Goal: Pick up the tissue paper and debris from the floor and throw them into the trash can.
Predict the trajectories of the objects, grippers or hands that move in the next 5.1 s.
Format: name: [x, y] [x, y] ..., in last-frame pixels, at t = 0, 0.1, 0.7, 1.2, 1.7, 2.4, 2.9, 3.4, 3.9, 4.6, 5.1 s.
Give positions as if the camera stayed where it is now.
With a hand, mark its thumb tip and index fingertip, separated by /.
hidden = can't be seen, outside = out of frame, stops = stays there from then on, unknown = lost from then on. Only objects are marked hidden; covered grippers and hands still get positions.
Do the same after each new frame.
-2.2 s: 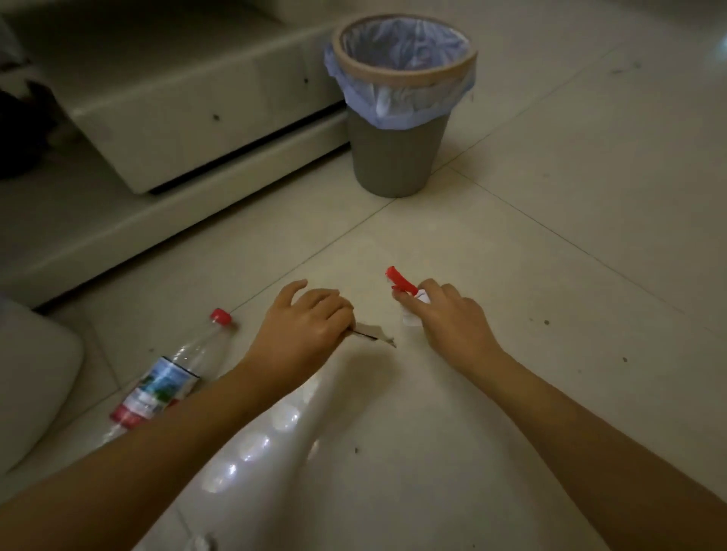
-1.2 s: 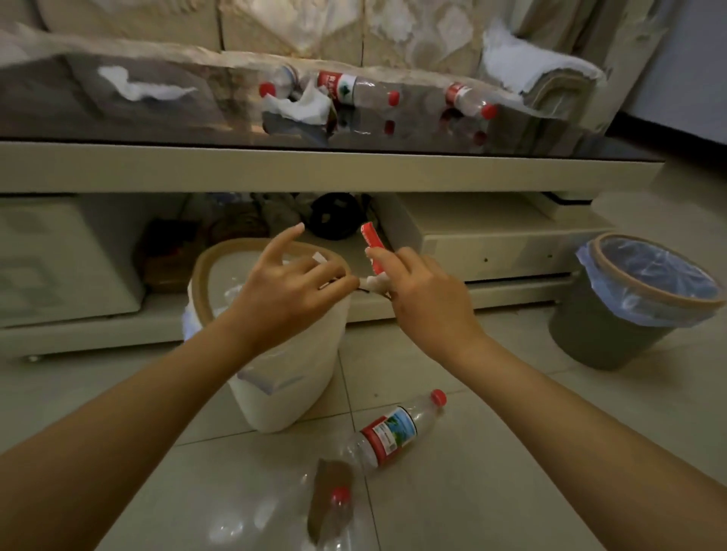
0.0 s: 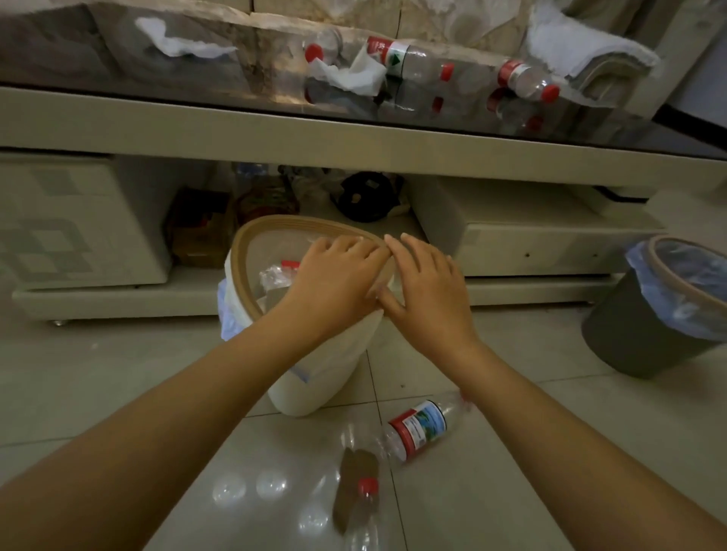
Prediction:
empty plastic bottle with red cap: [363, 525] [363, 525] [363, 525] [363, 525] [363, 525] outside [440, 492] [447, 493] stops
brown cardboard piece: [353, 486] [353, 486] [353, 486] [353, 486] [360, 499] [353, 491] [348, 512] outside outside outside outside
left hand: [393, 285]/[393, 232] [408, 310]/[416, 253] [415, 476]/[428, 411] [349, 484]/[351, 442] [352, 524]/[357, 457] [351, 486]/[351, 446] [344, 500]/[350, 463] outside/[318, 513] outside outside outside
right hand: [379, 280]/[392, 235] [405, 303]/[419, 255] [463, 499]/[463, 448] outside/[410, 501] outside/[411, 517] outside/[373, 527] [472, 502]/[454, 453] [377, 535]/[351, 522] outside outside outside

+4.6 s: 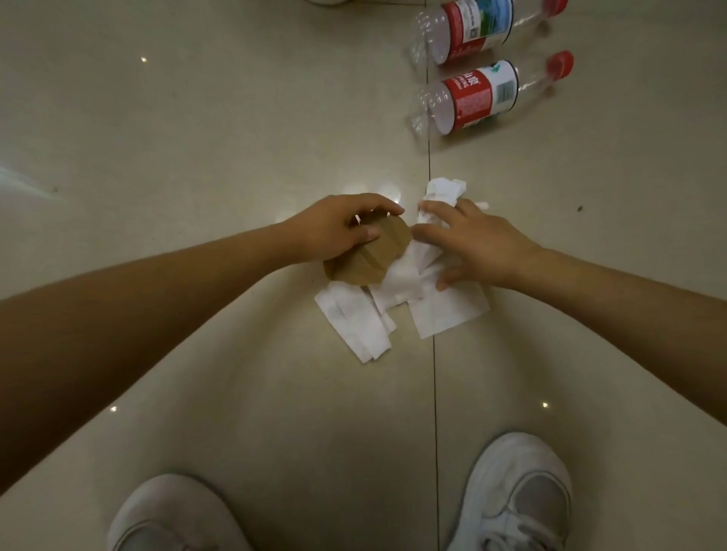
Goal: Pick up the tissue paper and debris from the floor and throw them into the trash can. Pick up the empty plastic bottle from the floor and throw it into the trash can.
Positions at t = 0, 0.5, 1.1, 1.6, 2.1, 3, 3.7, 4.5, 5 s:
brown cardboard piece: [369, 250] [371, 247] [354, 235] [302, 116] outside hidden hidden hidden hidden
bunch of white tissues: [406, 284] [400, 281] [387, 267] [360, 147] outside outside outside stops
left hand: [378, 226]/[402, 207] [352, 326]/[389, 254] [326, 255]/[353, 253] [273, 182]/[317, 162] outside outside outside [457, 71]/[456, 8] [478, 44]/outside
right hand: [438, 284]/[412, 229] [431, 266]/[404, 230] [434, 252]/[404, 237] [418, 121]/[410, 108] outside outside outside [477, 101]/[478, 48] [484, 109]/[485, 89]

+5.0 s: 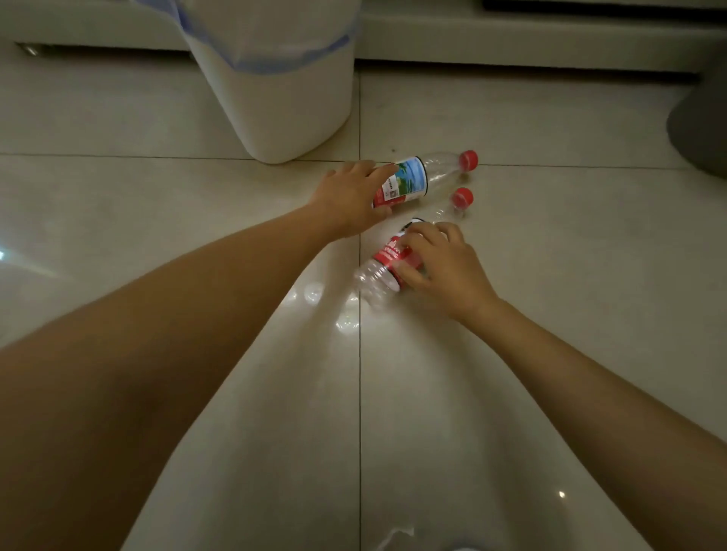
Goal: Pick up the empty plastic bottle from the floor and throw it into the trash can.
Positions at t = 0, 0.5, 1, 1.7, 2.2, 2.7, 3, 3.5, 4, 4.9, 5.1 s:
empty plastic bottle with red cap: [407, 182] [405, 179] [417, 158] outside outside outside outside [418, 129] stops
empty plastic bottle with red cap: [409, 247] [458, 248] [476, 218] outside outside outside outside [456, 63] stops
gray trash can with blue liner: [700, 123] [700, 123] [700, 123] [700, 123] [700, 123] [700, 123] [700, 123] outside outside outside outside
left hand: [391, 206]/[391, 159] [418, 210]/[386, 156] [445, 179]/[412, 132] outside outside outside outside outside outside outside outside
right hand: [396, 262]/[401, 241] [441, 274]/[480, 220] [463, 235]/[503, 182] outside outside outside outside outside outside outside outside

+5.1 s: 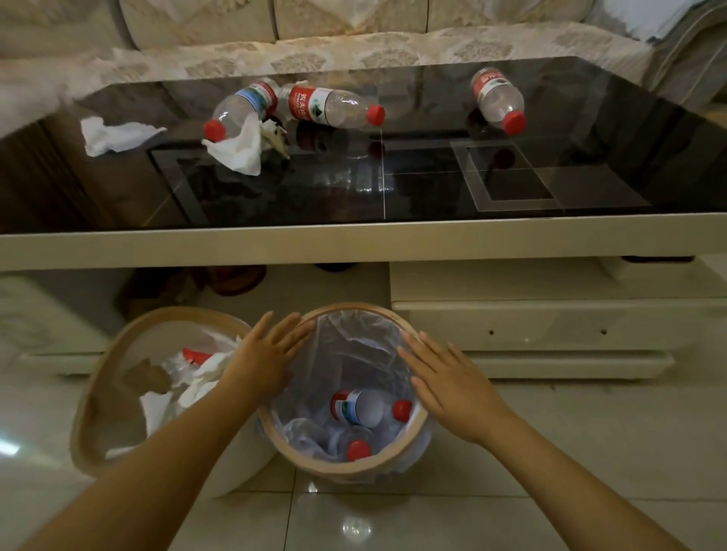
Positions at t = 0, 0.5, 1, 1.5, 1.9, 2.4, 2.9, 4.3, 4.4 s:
gray trash can with blue liner: [348, 395] [344, 332] stops
crumpled tissue with debris: [242, 149] [242, 149] [242, 149] [228, 149] [252, 147] [104, 160] [65, 154] [62, 186] [64, 200]
crumpled white tissue: [117, 135] [117, 135] [117, 135] [117, 135] [117, 135] [117, 135] [117, 135] [109, 178] [106, 194]
left hand: [302, 368]/[317, 323] [319, 301]/[321, 278] [248, 177]/[217, 124] [298, 149]/[270, 118] [247, 154]/[250, 152] [92, 177]/[108, 169] [72, 165]/[81, 164] [86, 207]/[94, 193] [80, 230]/[91, 214]
right hand: [417, 377]/[400, 338] [388, 324]/[382, 309] [305, 171]/[302, 138] [285, 149]/[291, 105] [253, 135]/[253, 95] [152, 138]/[140, 99] [118, 155]/[109, 117] [104, 210]/[98, 211] [102, 229]/[99, 225]

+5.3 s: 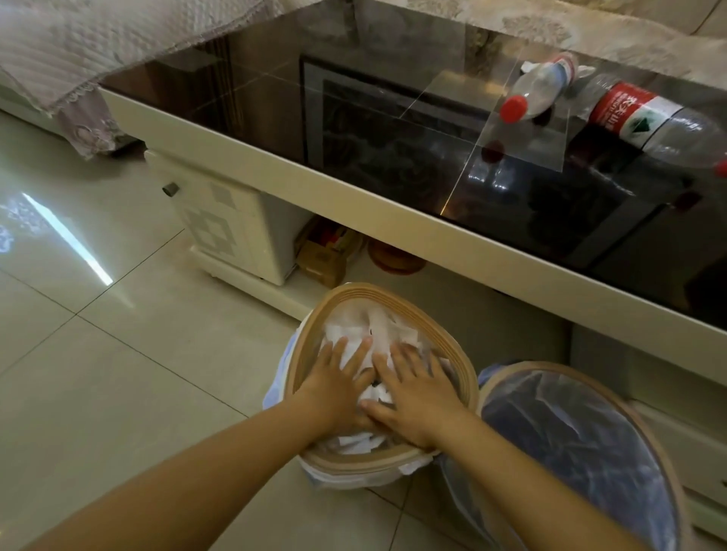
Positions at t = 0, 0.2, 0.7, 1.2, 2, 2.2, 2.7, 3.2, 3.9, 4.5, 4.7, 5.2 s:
crumpled tissue with debris: [350, 364] [365, 349] stops
crumpled white tissue: [384, 364] [396, 352] [396, 352] [396, 352] [396, 352] [396, 352] [396, 352] [396, 352] [396, 352] [396, 352] [396, 352] hidden
empty plastic bottle with red cap: [540, 86] [540, 86] [540, 86] [540, 86] [502, 108] [476, 132] [505, 146] [554, 159] [505, 381] [467, 421] stops
empty plastic bottle with red cap: [653, 125] [653, 125] [653, 125] [653, 125] [624, 148] [643, 154] [612, 155] outside outside outside stops
left hand: [381, 420]/[382, 355] [385, 406]/[376, 339] [493, 217]/[505, 163] [528, 149]/[552, 84] [467, 96]/[501, 57] [499, 59]/[493, 22] [578, 105]/[541, 78] [683, 140]/[688, 30] [621, 473]/[613, 357] [650, 459]/[657, 382] outside outside
right hand: [364, 396]/[376, 346] [369, 382]/[380, 333] [514, 245]/[515, 199] [586, 170]/[604, 115] [655, 143]/[658, 107] [685, 123]/[670, 100] [615, 133]/[633, 116] outside [692, 487]/outside [708, 478]/outside outside outside

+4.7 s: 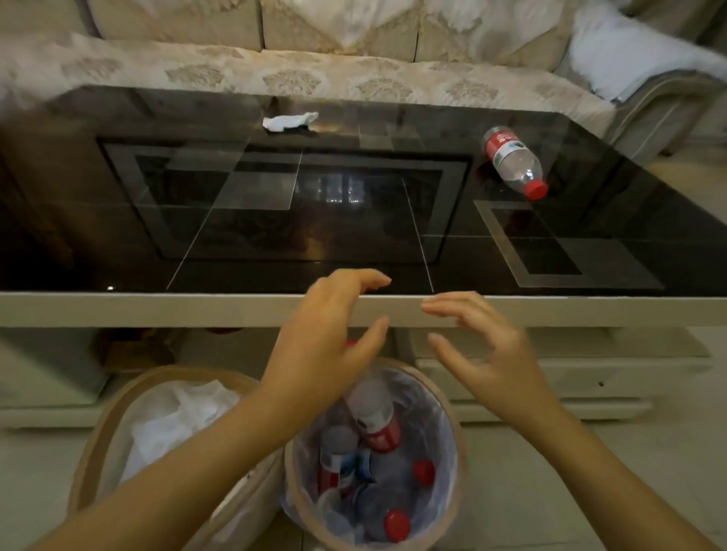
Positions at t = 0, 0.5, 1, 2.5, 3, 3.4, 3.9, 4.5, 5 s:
empty plastic bottle with red cap: [515, 161] [515, 161] [517, 169] [423, 223] [429, 351] [395, 422] [395, 422] hidden hidden
small twisted white tissue: [290, 120] [290, 120] [290, 120] [290, 120] [290, 120] [290, 120] [290, 120] [290, 120] [299, 138]
left hand: [389, 323]/[388, 279] [414, 220]/[419, 192] [431, 179]/[432, 156] [382, 171]/[381, 172] [351, 248]/[349, 251] [359, 265]/[347, 243] [312, 199]/[295, 160] [294, 125]/[280, 106] [305, 139]/[293, 138]
right hand: [431, 337]/[421, 305] [485, 197]/[486, 170] [483, 175]/[500, 143] [419, 215]/[433, 193] [414, 388]/[436, 321] [416, 380]/[426, 333] [334, 207]/[333, 180] [301, 148]/[307, 128] [308, 142]/[311, 134]

